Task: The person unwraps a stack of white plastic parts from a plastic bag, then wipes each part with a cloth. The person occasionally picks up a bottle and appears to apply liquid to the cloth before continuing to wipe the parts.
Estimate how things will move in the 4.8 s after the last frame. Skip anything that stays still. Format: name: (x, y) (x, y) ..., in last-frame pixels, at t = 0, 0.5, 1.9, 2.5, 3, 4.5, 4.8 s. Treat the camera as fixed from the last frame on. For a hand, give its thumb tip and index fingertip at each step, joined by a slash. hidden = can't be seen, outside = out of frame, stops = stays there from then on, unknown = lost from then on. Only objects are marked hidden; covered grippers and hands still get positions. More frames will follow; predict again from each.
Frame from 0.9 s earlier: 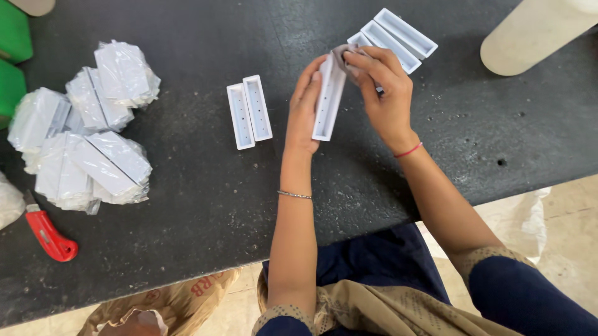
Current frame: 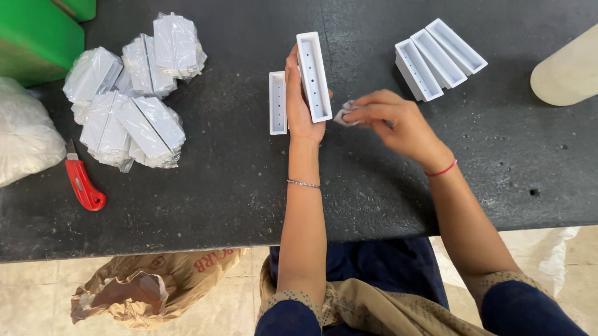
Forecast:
small grey cloth: (348, 114) (360, 98) (346, 123) (409, 63) (406, 69) (341, 134) (359, 114)
stack of white plastic trays: (314, 77) (318, 77) (317, 79) (362, 93) (357, 89) (308, 80) (331, 75)
left hand: (288, 66)/(301, 44) (302, 63)/(311, 39) (298, 64)/(308, 43) (371, 92)/(370, 64) (351, 78)/(361, 61) (277, 66)/(306, 52) (300, 67)/(299, 50)
right hand: (368, 121)/(349, 116) (376, 102)/(360, 97) (371, 129)/(346, 125) (422, 79)/(410, 57) (419, 79)/(407, 61) (348, 138)/(335, 104) (360, 116)/(353, 102)

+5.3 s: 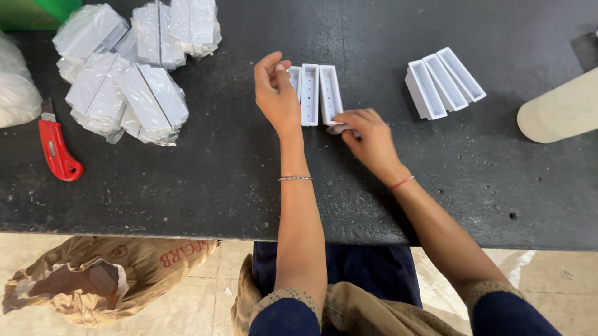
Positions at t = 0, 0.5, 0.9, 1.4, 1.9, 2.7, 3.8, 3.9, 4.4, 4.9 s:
small grey cloth: (340, 128) (397, 111) (412, 127) (425, 124) (419, 119) (417, 84) (410, 87) (412, 84) (352, 125) (366, 119)
stack of white plastic trays: (425, 91) (425, 91) (422, 87) (412, 106) (394, 89) (390, 120) (369, 105) (381, 115) (337, 84) (336, 81)
left hand: (279, 68)/(279, 55) (291, 67)/(292, 57) (370, 80)/(374, 70) (383, 117)/(372, 87) (374, 85)/(369, 72) (384, 85)/(397, 85) (360, 70)/(374, 67) (380, 77)/(394, 76) (312, 57)/(327, 46) (307, 68)/(312, 50)
right hand: (347, 132)/(337, 117) (402, 117)/(401, 90) (416, 126)/(433, 105) (427, 116)/(436, 110) (421, 117)/(414, 99) (421, 100)/(421, 77) (414, 97)/(407, 85) (416, 96)/(411, 84) (362, 133)/(351, 121) (378, 119)/(372, 105)

